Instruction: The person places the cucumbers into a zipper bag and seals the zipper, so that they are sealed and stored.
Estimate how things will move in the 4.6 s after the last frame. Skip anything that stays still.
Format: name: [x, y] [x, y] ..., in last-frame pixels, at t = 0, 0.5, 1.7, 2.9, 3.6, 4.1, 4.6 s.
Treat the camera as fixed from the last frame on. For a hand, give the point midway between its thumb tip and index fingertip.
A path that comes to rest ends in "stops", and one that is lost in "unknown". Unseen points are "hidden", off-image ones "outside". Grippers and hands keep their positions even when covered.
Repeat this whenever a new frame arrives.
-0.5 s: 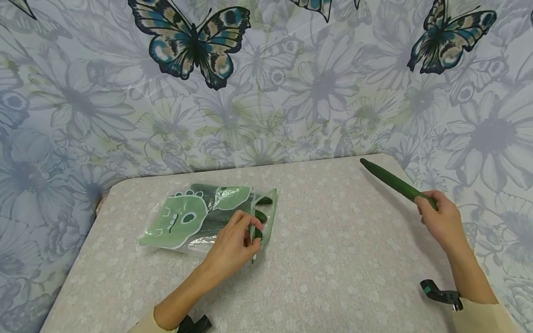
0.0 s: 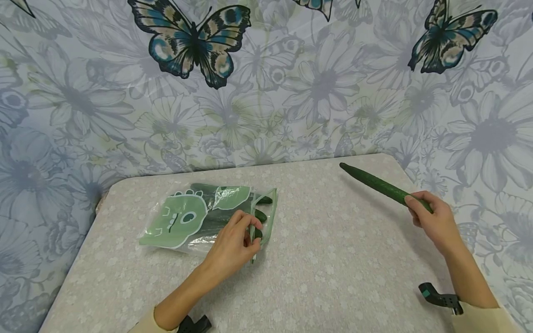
green cucumber: [385, 187] [372, 191] [342, 200] [304, 209] [280, 209] [262, 210] [258, 210]
right hand: [400, 201] [388, 205] [360, 209] [321, 213] [298, 211] [281, 212] [267, 213]

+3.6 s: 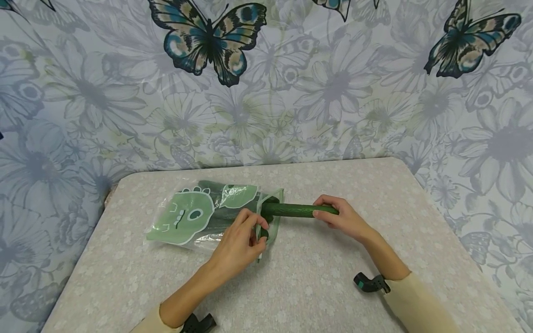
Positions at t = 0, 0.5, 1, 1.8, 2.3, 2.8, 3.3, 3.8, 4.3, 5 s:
green cucumber: [289, 210] [271, 210] [267, 210] [266, 209] [268, 210] hidden hidden hidden hidden hidden
left hand: [260, 234] [260, 233] [262, 231] [261, 231] [263, 231] [263, 231] [263, 231] [270, 234] [251, 244] [240, 265]
right hand: [307, 213] [289, 213] [275, 214] [262, 209] [268, 211] [258, 208] [257, 208] [277, 205] [281, 220] [267, 261]

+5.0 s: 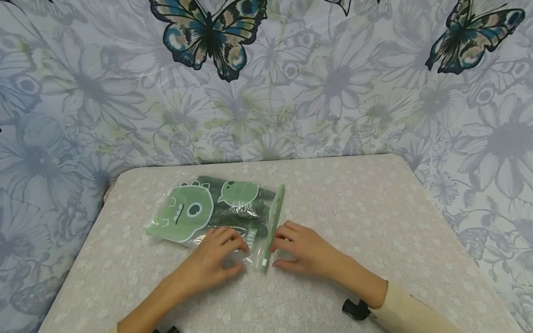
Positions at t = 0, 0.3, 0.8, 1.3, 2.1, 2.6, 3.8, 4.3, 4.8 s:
left hand: [239, 261] [242, 263] [244, 259] [242, 258] [240, 253] [238, 249] [235, 244] stops
right hand: [266, 257] [259, 259] [254, 258] [258, 252] [266, 241] [268, 232] [273, 210] [274, 203] [278, 195]

